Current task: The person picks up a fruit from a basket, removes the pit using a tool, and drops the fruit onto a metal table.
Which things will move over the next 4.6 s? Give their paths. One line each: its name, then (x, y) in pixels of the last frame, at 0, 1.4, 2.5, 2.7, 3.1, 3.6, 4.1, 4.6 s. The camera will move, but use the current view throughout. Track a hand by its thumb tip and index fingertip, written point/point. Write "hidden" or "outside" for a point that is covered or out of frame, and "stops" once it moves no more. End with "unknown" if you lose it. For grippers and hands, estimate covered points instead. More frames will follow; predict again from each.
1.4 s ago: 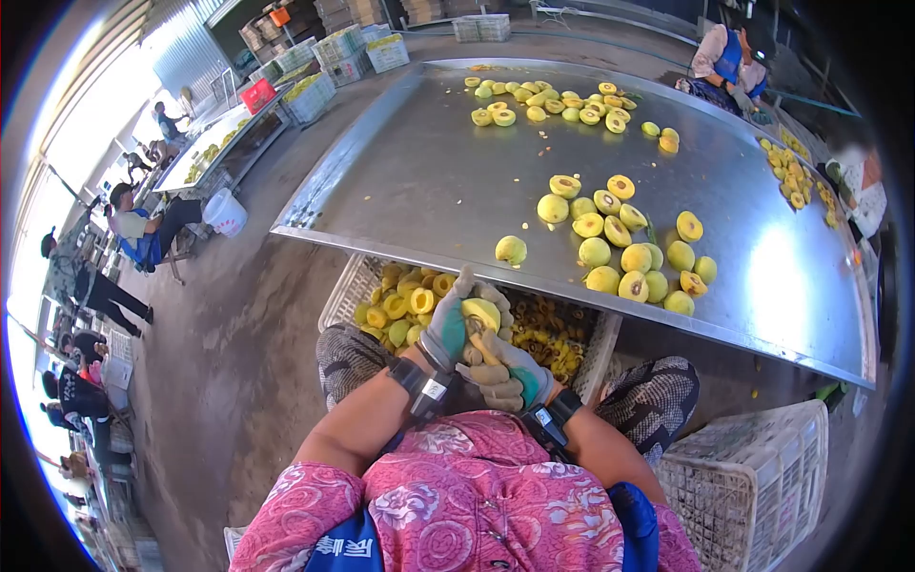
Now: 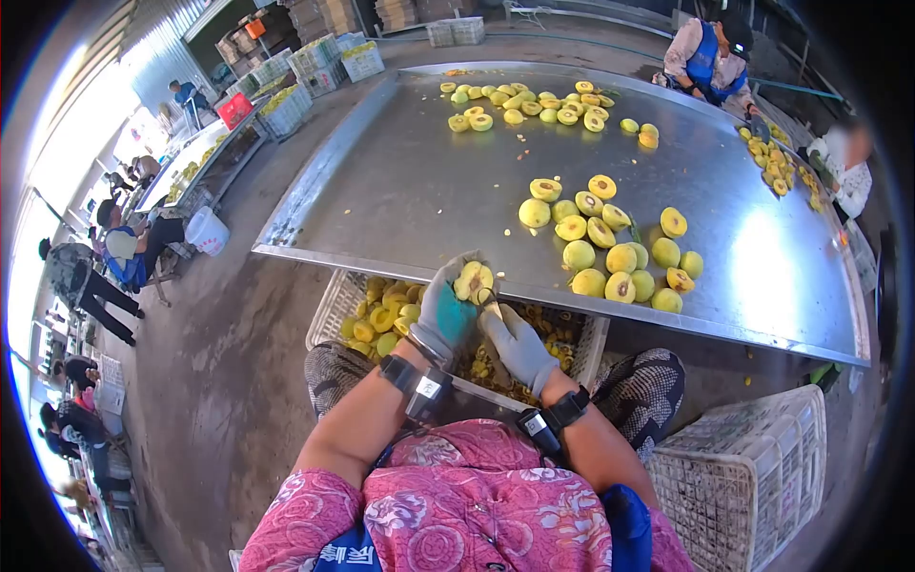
small pitting tool: (492, 305) (471, 357) (523, 345) (532, 328) (537, 306) (539, 300) (519, 313) (512, 312)
yellow-green peach half: (475, 283) (470, 325) hidden hidden hidden hidden hidden hidden
yellow-green peach half: (578, 255) (578, 255) (558, 252) (544, 253) (519, 287) (508, 300) stops
left hand: (456, 260)/(477, 254) (451, 280)/(482, 310) (563, 264)/(553, 238) (540, 242)/(541, 232) (499, 280)/(516, 262) (484, 279)/(499, 273) (485, 290)/(502, 273) (479, 267)/(505, 272)
right hand: (487, 317)/(483, 318) (481, 336)/(468, 368) (516, 354)/(512, 361) (530, 340)/(520, 349) (535, 322)/(525, 329) (535, 309)/(526, 309) (514, 321)/(507, 318) (506, 322)/(496, 315)

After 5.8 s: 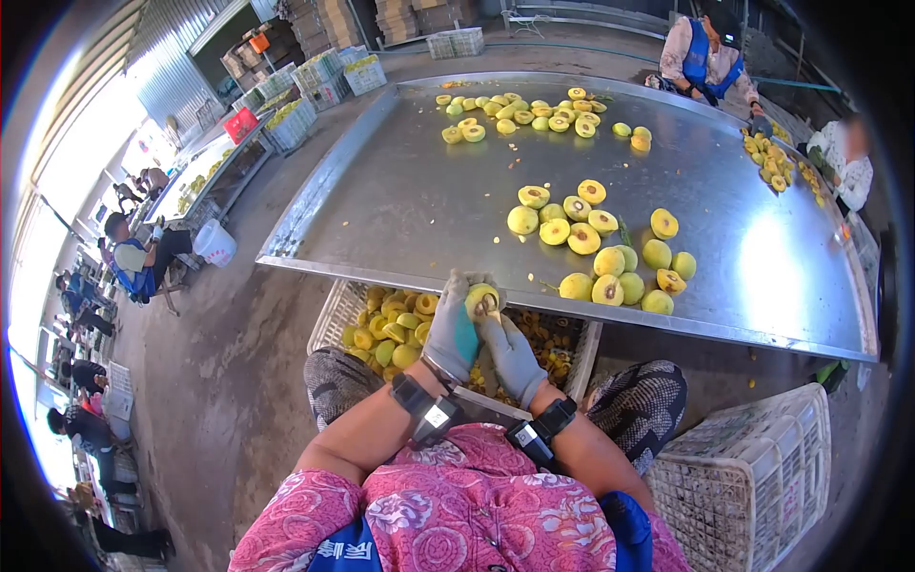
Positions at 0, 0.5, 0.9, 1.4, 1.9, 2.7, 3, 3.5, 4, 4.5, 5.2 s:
small pitting tool: (493, 313) (476, 322) (464, 335) (454, 330) (449, 338) (441, 349) (447, 350) (494, 343) (504, 382) (494, 378) (498, 369)
yellow-green peach half: (482, 300) (475, 307) (459, 314) (454, 307) (470, 326) (453, 336) (449, 331) hidden hidden hidden hidden
yellow peach half: (576, 287) (576, 287) (576, 287) (576, 287) (576, 287) (576, 287) (576, 287) (576, 287) (576, 287) (583, 280) (506, 251)
left hand: (455, 272)/(478, 277) (463, 275)/(481, 284) (445, 278)/(468, 287) (436, 286)/(451, 292) (466, 286)/(481, 307) (451, 302)/(462, 333) (431, 288)/(446, 313) (382, 291)/(388, 282) (545, 289)/(537, 261) (592, 297)/(578, 272) (497, 256)/(507, 239)
right hand: (486, 322)/(476, 326) (479, 330)/(464, 343) (473, 329)/(454, 349) (453, 331)/(445, 352) (460, 345)/(451, 365) (448, 346)/(441, 379) (456, 345)/(444, 374) (480, 357)/(487, 362) (493, 392)/(508, 381) (489, 392)/(498, 383) (487, 379)/(497, 377)

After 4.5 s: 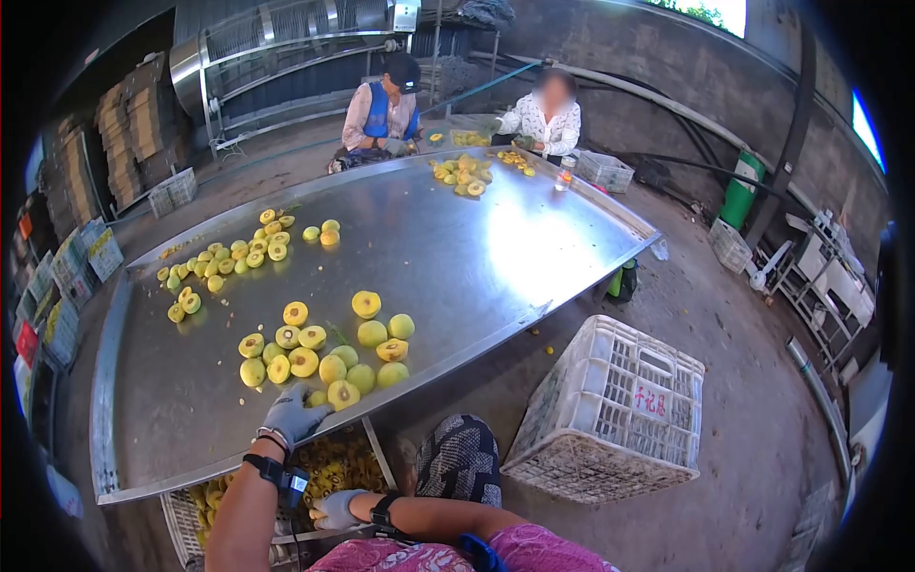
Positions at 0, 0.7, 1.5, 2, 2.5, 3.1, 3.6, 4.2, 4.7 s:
small pitting tool: (315, 512) (310, 504) (245, 480) (242, 487) (241, 490) (241, 494) (250, 525) (331, 525) hidden
yellow peach half: (317, 398) (244, 413) (237, 464) (236, 472) (233, 477) (231, 477) (242, 500) hidden hidden
left hand: (328, 409)/(310, 394) (237, 423)/(239, 403) (214, 473)/(217, 449) (219, 482)/(216, 453) (200, 468)/(210, 459) (196, 468)/(213, 461) (211, 478)/(234, 488) (169, 473)/(168, 466) (188, 445)/(186, 449)
right hand: (318, 525)/(322, 513) (305, 518)/(316, 509) (246, 489)/(256, 497) (244, 494)/(255, 508) (240, 499)/(248, 508) (238, 504)/(242, 505) (246, 511)/(258, 539) (325, 532)/(334, 516) (367, 337)/(377, 321)

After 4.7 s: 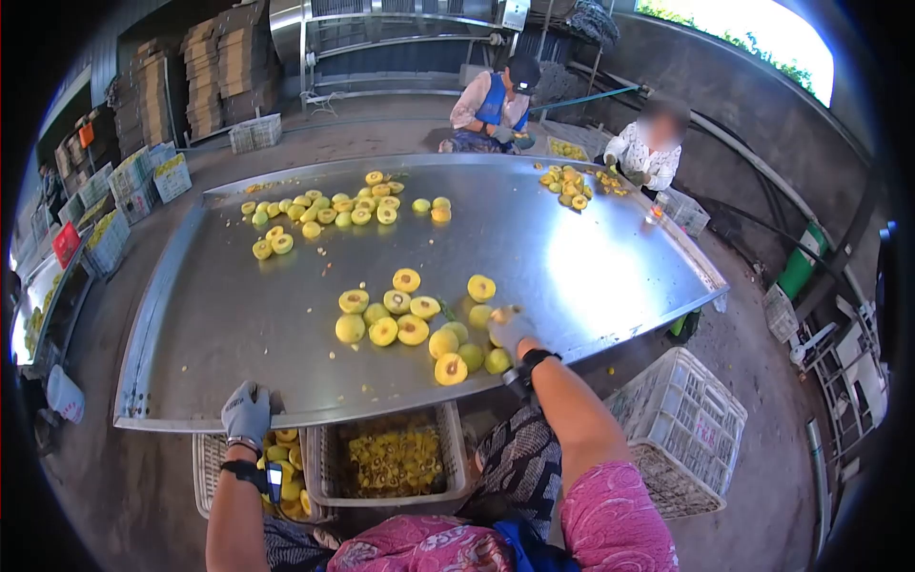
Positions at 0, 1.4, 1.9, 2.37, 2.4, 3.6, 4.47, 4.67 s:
small pitting tool: hidden hidden hidden (364, 449) (362, 451) (329, 449) (328, 455) (330, 459)
large yellow peach half: hidden hidden (346, 440) (308, 434) (308, 435) (313, 440) stops
yellow peach half with pit: (450, 369) (364, 386) stops
orange-yellow peach half: (480, 287) (408, 279) stops
green peach half: (480, 316) (413, 302) stops
left hand: (263, 389)/(257, 393) (293, 395)/(291, 378) (316, 426)/(351, 414) (283, 433)/(290, 410) (284, 434)/(290, 411) (284, 430)/(300, 417) (285, 422)/(310, 423) (305, 438)/(303, 430)
right hand: (485, 320)/(493, 307) (389, 375)/(403, 330) (350, 466)/(350, 413) (356, 467)/(361, 443) (355, 467)/(360, 446) (325, 464)/(329, 453) (323, 467)/(319, 470) (323, 479)/(318, 477)

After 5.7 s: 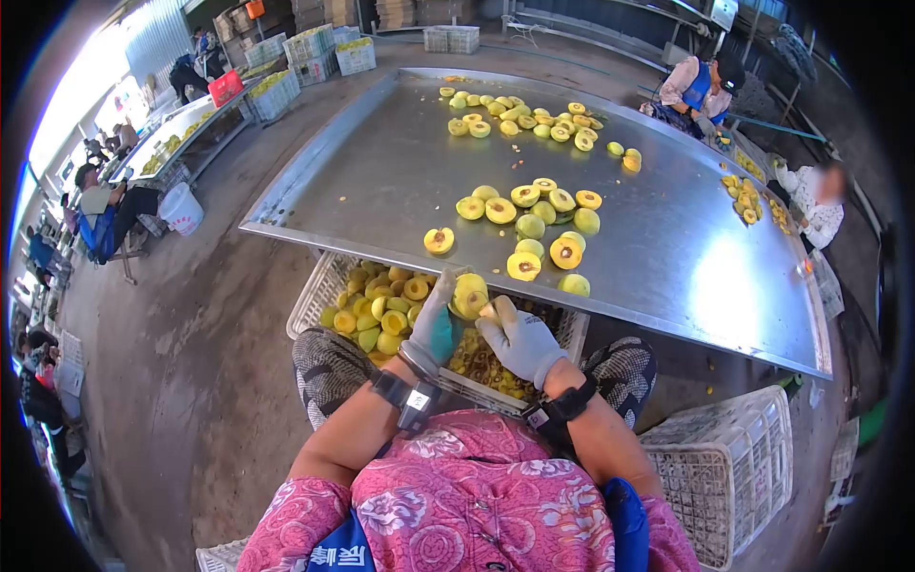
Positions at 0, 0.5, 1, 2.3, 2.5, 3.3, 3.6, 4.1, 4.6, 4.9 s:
small pitting tool: (486, 310) (481, 326) (490, 311) (477, 321) (474, 322) (486, 325) (472, 329) (484, 330) (495, 321) (492, 325)
large yellow peach half: (469, 296) (472, 314) (489, 292) (486, 305) (485, 311) (495, 307) (503, 315) (486, 319) hidden hidden
left hand: (443, 273)/(472, 271) (461, 283)/(480, 293) (473, 276)/(489, 277) (473, 270)/(487, 285) (483, 269)/(492, 292) (486, 267)/(494, 289) (501, 282)/(507, 303) (478, 288)/(495, 304) (401, 270)/(410, 272) (484, 307)/(488, 310)
right hand: (482, 324)/(495, 315) (476, 338)/(490, 328) (484, 319)/(490, 314) (474, 320)/(459, 339) (483, 323)/(471, 348) (482, 321)/(471, 344) (471, 331)/(463, 355) (492, 331)/(483, 361) (490, 332)/(496, 325) (491, 335)/(502, 321)

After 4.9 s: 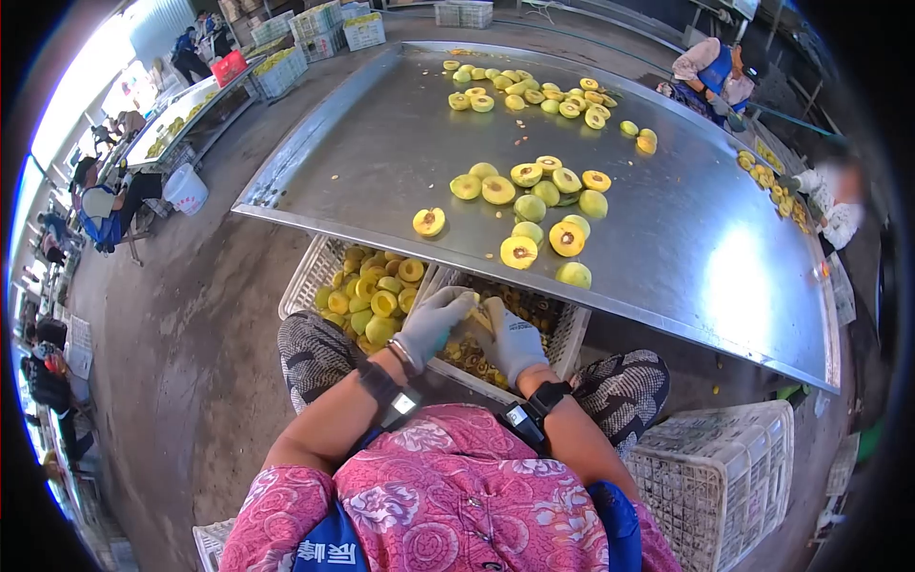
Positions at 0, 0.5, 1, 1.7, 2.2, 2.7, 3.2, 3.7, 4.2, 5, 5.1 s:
small pitting tool: (479, 316) (501, 321) (480, 307) (496, 282) (486, 294) (472, 311) (457, 329) (465, 340) (471, 347) (500, 297) (494, 291)
yellow peach half with pit: (429, 222) (429, 222) (446, 229) (485, 270) (481, 278) (484, 291) (416, 272) hidden hidden hidden hidden
yellow peach half with pit: (518, 252) (518, 252) (518, 252) (518, 252) (518, 252) (518, 252) (518, 252) (520, 251) (489, 222) (477, 266) (482, 272)
left hand: (470, 297)/(476, 300) (445, 253)/(434, 239) (450, 228)/(439, 208) (470, 244)/(481, 245) (468, 243)/(494, 255) (487, 260)/(495, 284) (393, 242)/(414, 248) (527, 261)/(505, 231) (491, 215)/(495, 218) (464, 251)/(485, 254) (452, 243)/(484, 250)
right hand: (477, 327)/(491, 312) (493, 330)/(509, 318) (471, 317)/(481, 310) (494, 292)/(486, 294) (484, 301)/(472, 302) (471, 310)/(455, 325) (466, 316)/(448, 344) (483, 371)/(490, 371) (466, 350)/(471, 349) (492, 304)/(494, 301) (490, 303)/(491, 300)

